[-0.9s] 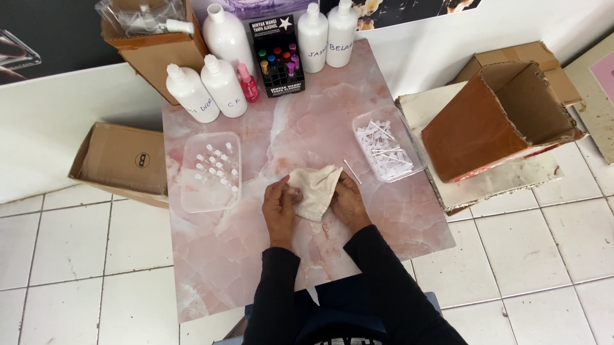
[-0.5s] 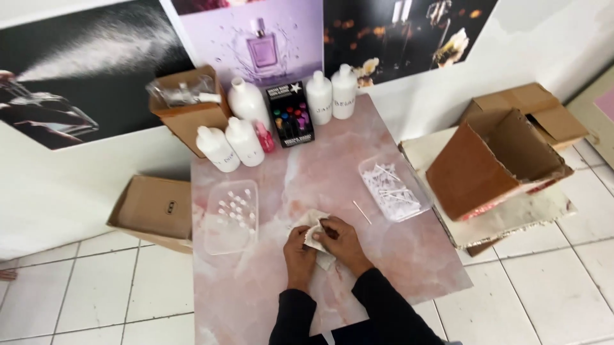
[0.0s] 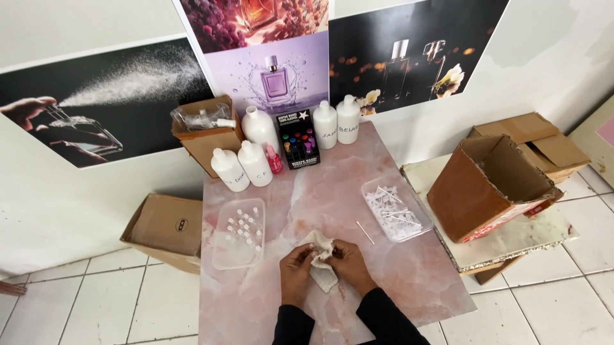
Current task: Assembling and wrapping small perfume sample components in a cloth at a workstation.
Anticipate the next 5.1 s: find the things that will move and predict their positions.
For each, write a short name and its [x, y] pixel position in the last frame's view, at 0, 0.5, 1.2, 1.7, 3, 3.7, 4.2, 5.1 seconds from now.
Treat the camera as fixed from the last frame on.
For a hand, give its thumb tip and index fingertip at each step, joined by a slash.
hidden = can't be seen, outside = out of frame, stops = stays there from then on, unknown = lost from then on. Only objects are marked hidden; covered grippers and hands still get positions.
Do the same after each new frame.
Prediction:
right hand: [318, 259]/[320, 252] [330, 245]/[324, 248] [326, 250]/[320, 242] [326, 250]/[321, 250] [319, 244]/[326, 255] [322, 249]/[317, 248] [317, 259]/[317, 242] [321, 249]/[314, 253]

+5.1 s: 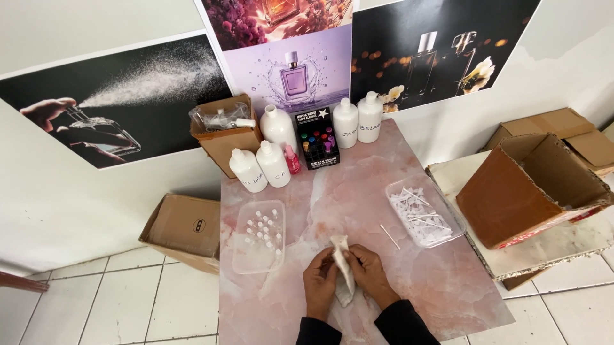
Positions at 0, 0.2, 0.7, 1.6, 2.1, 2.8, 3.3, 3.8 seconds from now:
white cloth: [342, 268] [335, 264] [341, 264] [340, 254] [350, 256] [349, 261] stops
left hand: [339, 263]/[336, 247] [331, 261]/[325, 248] [327, 257]/[324, 242] [335, 249]/[333, 240] [342, 251]/[337, 241] [341, 252]/[338, 243] [342, 254]/[339, 244] [345, 255]/[344, 242]
right hand: [345, 253]/[338, 258] [335, 268]/[331, 256] [346, 255]/[339, 251] [342, 243]/[340, 246] [347, 248]/[346, 246] [345, 246]/[343, 241] stops

